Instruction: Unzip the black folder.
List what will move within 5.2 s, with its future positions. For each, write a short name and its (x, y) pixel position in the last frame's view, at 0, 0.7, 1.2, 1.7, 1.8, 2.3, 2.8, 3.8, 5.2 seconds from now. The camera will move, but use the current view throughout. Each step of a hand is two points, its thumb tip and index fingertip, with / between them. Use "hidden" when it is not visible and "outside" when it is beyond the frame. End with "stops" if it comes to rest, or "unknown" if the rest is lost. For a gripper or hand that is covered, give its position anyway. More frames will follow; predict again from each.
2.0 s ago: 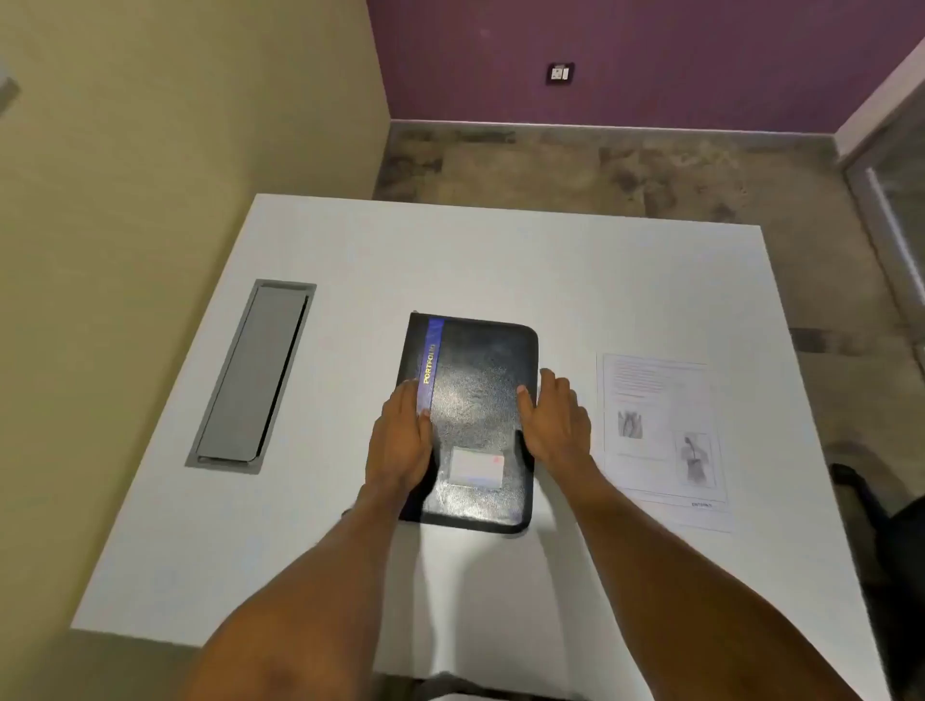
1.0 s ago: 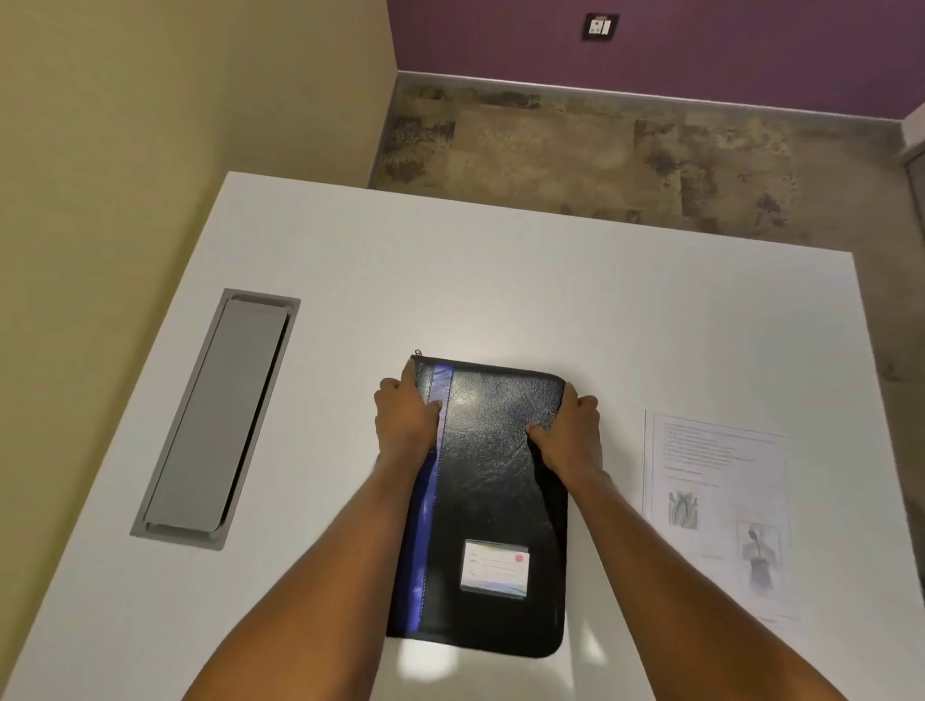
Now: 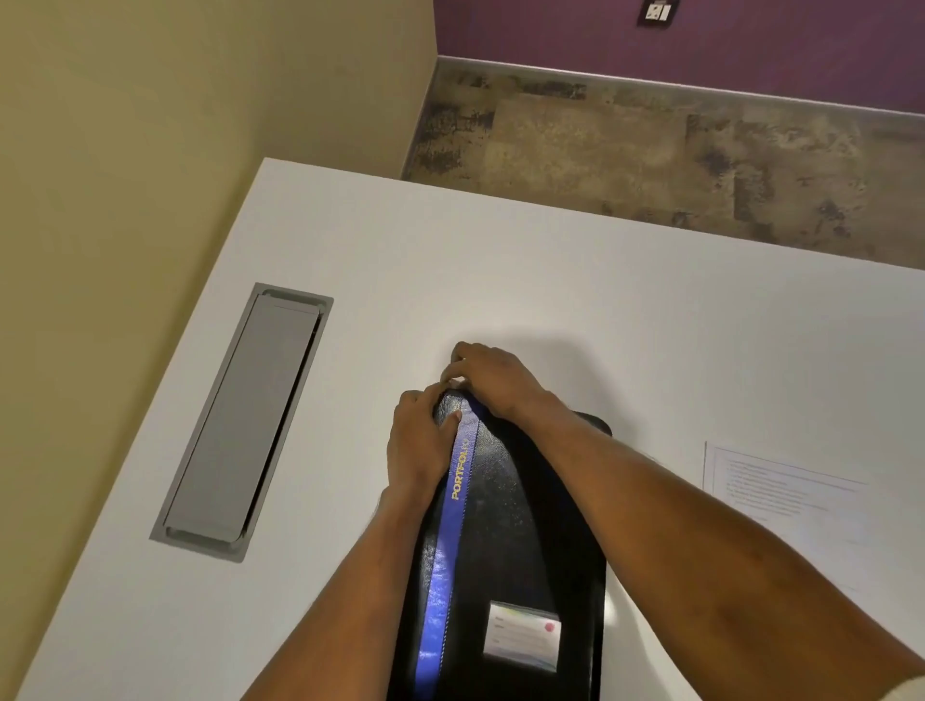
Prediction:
black zippered portfolio folder: (506, 556) (506, 555) (502, 548) (501, 546) (502, 547) (500, 564) (504, 575) (514, 604) (557, 572)
left hand: (455, 409)/(449, 383) (458, 400)/(454, 385) (457, 388)/(464, 394) (448, 392)/(455, 396) (445, 393)/(453, 398) (469, 416)/(456, 382) outside/(417, 563) outside/(419, 596) outside/(463, 586)
right hand: (469, 387)/(446, 384) (493, 388)/(488, 389) (513, 388)/(511, 395) (610, 413)/(604, 416) (626, 422)/(620, 430) (630, 533)/(628, 533) (643, 538)/(623, 534) (620, 691)/(605, 677) outside

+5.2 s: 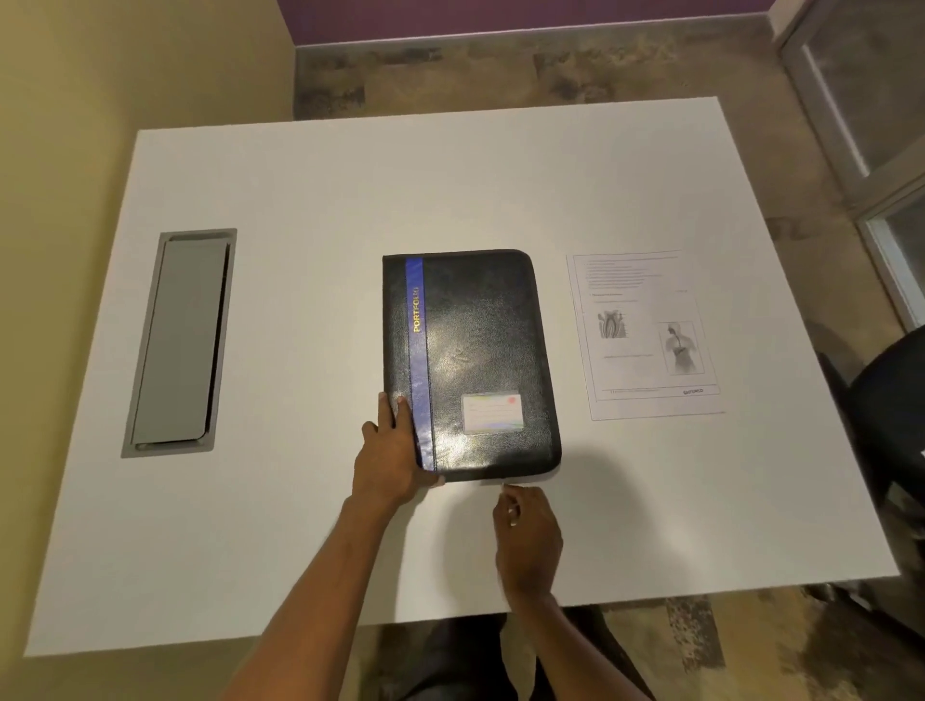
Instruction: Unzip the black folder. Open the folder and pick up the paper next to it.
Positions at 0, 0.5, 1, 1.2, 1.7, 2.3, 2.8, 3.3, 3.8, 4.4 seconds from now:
black zippered portfolio folder: (468, 361) (469, 363) (467, 364) (469, 365) (446, 358) (387, 377) stops
left hand: (446, 482)/(400, 397) (397, 455)/(401, 398) (392, 450)/(397, 411) (396, 454)/(400, 436) (369, 368)/(374, 366) (273, 348)/(268, 310) (210, 383)/(193, 352) (278, 420)/(233, 393) (275, 416)/(238, 390) (539, 338)/(514, 312)
right hand: (504, 503)/(501, 493) (416, 511)/(415, 503) (522, 439)/(540, 419) (529, 426)/(549, 420) (459, 406)/(468, 374) (400, 422)/(420, 379) (507, 455)/(518, 407) (510, 458)/(519, 406) (514, 441)/(530, 392) (662, 364)/(691, 329)

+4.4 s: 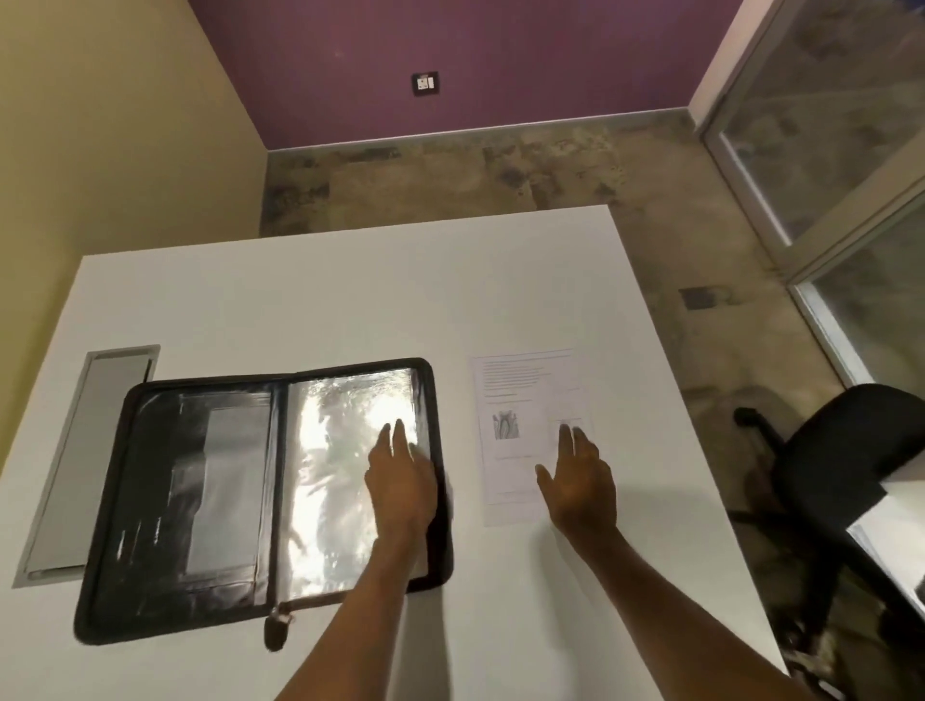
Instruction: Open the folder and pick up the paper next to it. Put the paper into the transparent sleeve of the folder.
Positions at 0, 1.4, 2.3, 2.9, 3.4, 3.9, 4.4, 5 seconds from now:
printed paper sheets: (538, 434) (539, 433) (551, 402) (552, 406) (552, 412) (536, 422) (418, 419) (353, 372)
left hand: (418, 451)/(399, 425) (504, 425)/(493, 435) (495, 410)/(492, 394) (528, 409)/(511, 388) (528, 423)/(515, 407) (517, 429)/(499, 403) (394, 423)/(382, 400) (325, 377)/(316, 353)
right hand: (540, 471)/(568, 434) (577, 443)/(595, 413) (590, 402)/(587, 387) (578, 417)/(592, 412) (575, 427)/(589, 419) (564, 423)/(568, 404) (443, 387)/(441, 376) (370, 358)/(375, 345)

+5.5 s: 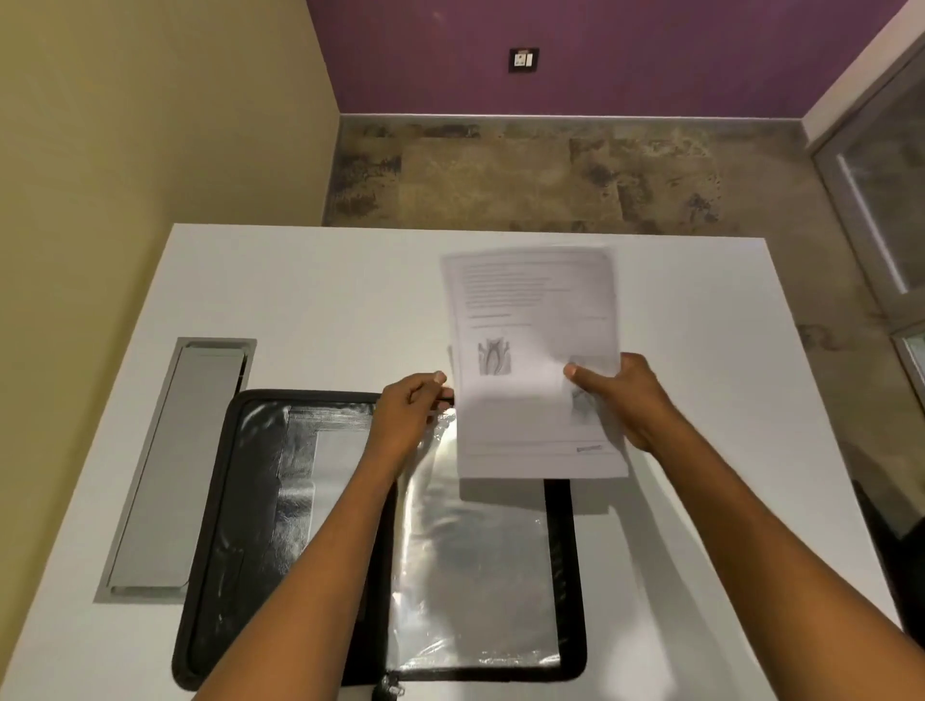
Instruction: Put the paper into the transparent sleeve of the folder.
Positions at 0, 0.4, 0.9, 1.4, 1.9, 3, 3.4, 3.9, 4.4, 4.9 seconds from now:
printed paper sheets: (535, 364) (566, 341) (560, 329) (556, 315) (549, 303) (542, 291) (504, 284) (473, 301) (449, 316) (451, 332)
left hand: (444, 382)/(451, 388) (440, 418)/(443, 413) (430, 415)/(437, 426) (440, 421)/(444, 417) (434, 414)/(439, 417) (437, 417)/(439, 434) (466, 424)/(467, 428) (490, 435)/(493, 437) (497, 435)/(495, 442) (516, 429)/(516, 433)
right hand: (566, 371)/(570, 363) (595, 350)/(597, 339) (587, 341)/(594, 333) (583, 327)/(589, 316) (579, 314)/(584, 306) (569, 306)/(577, 298) (537, 294)/(540, 287) (503, 304)/(505, 302) (479, 325)/(481, 319) (472, 335)/(475, 335)

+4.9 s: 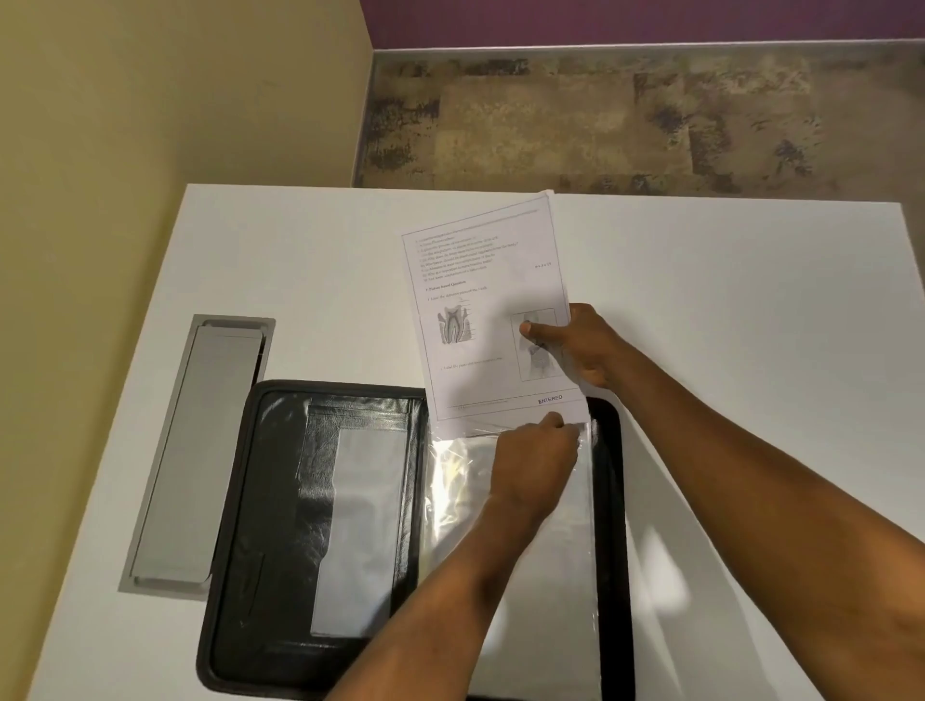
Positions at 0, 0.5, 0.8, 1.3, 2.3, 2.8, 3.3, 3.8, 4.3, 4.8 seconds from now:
printed paper sheets: (491, 322) (496, 329) (502, 335) (503, 340) (507, 346) (508, 370) (508, 373) (513, 406) (510, 452) (511, 476)
left hand: (565, 441)/(564, 445) (572, 473)/(574, 463) (572, 472)/(577, 455) (585, 428)/(579, 436) (574, 441)/(578, 440) (588, 423)/(582, 426) (518, 409)/(521, 412) stops
right hand: (518, 328)/(520, 326) (519, 333)/(523, 333) (523, 335)/(530, 337) (524, 338)/(533, 340) (555, 345)/(541, 340) (560, 379)/(551, 359) (568, 338)/(566, 334) (567, 340)/(576, 348) (572, 381)/(562, 361) (541, 365)/(535, 364)

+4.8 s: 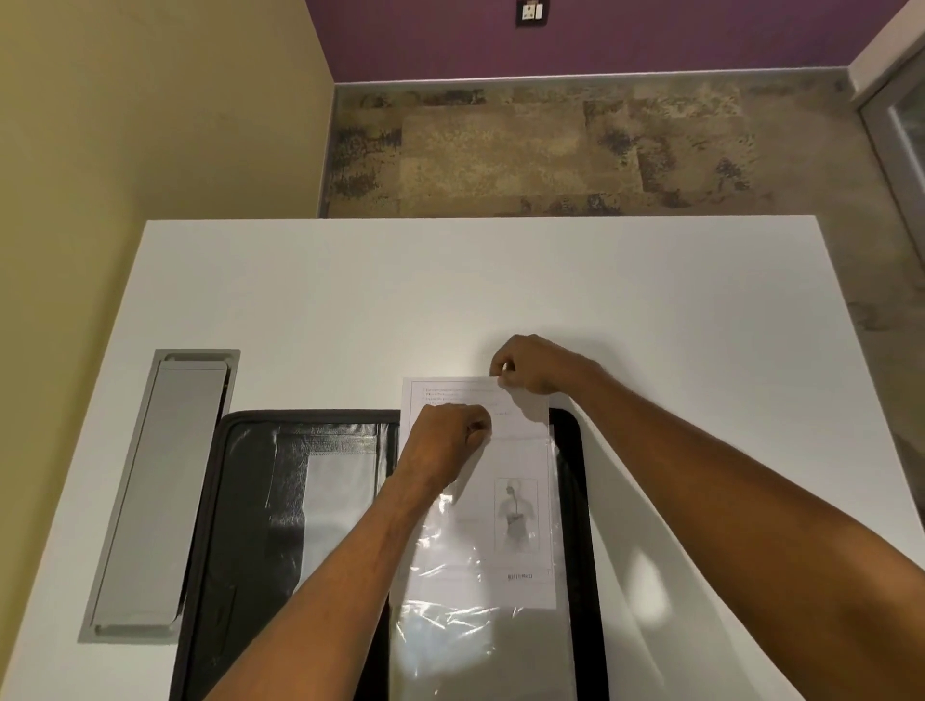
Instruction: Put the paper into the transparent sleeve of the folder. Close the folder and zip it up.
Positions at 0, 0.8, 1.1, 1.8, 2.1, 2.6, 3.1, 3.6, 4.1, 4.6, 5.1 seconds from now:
black zippered portfolio folder: (393, 574) (393, 574) (393, 574) (393, 574) (393, 574) (393, 574) (393, 574) (428, 580) (458, 572) (501, 672) (615, 681)
printed paper sheets: (478, 490) (485, 577) (482, 577) (494, 583) stops
left hand: (480, 425)/(484, 428) (480, 435)/(486, 434) (480, 450)/(476, 433) (465, 437)/(468, 437) (459, 472)/(458, 444) (497, 613)/(504, 529) (492, 583)/(494, 512) (288, 558)/(251, 536) (270, 554)/(252, 540) (401, 544)/(387, 571) (560, 601)/(545, 545)
right hand: (502, 380)/(496, 380) (499, 447)/(489, 435) (506, 450)/(494, 445) (529, 439)/(510, 444) (519, 438)/(520, 433) (540, 549)/(548, 536) (561, 634)/(578, 590) (596, 632)/(613, 579) (591, 689)/(579, 644) outside/(583, 647) outside/(647, 610)

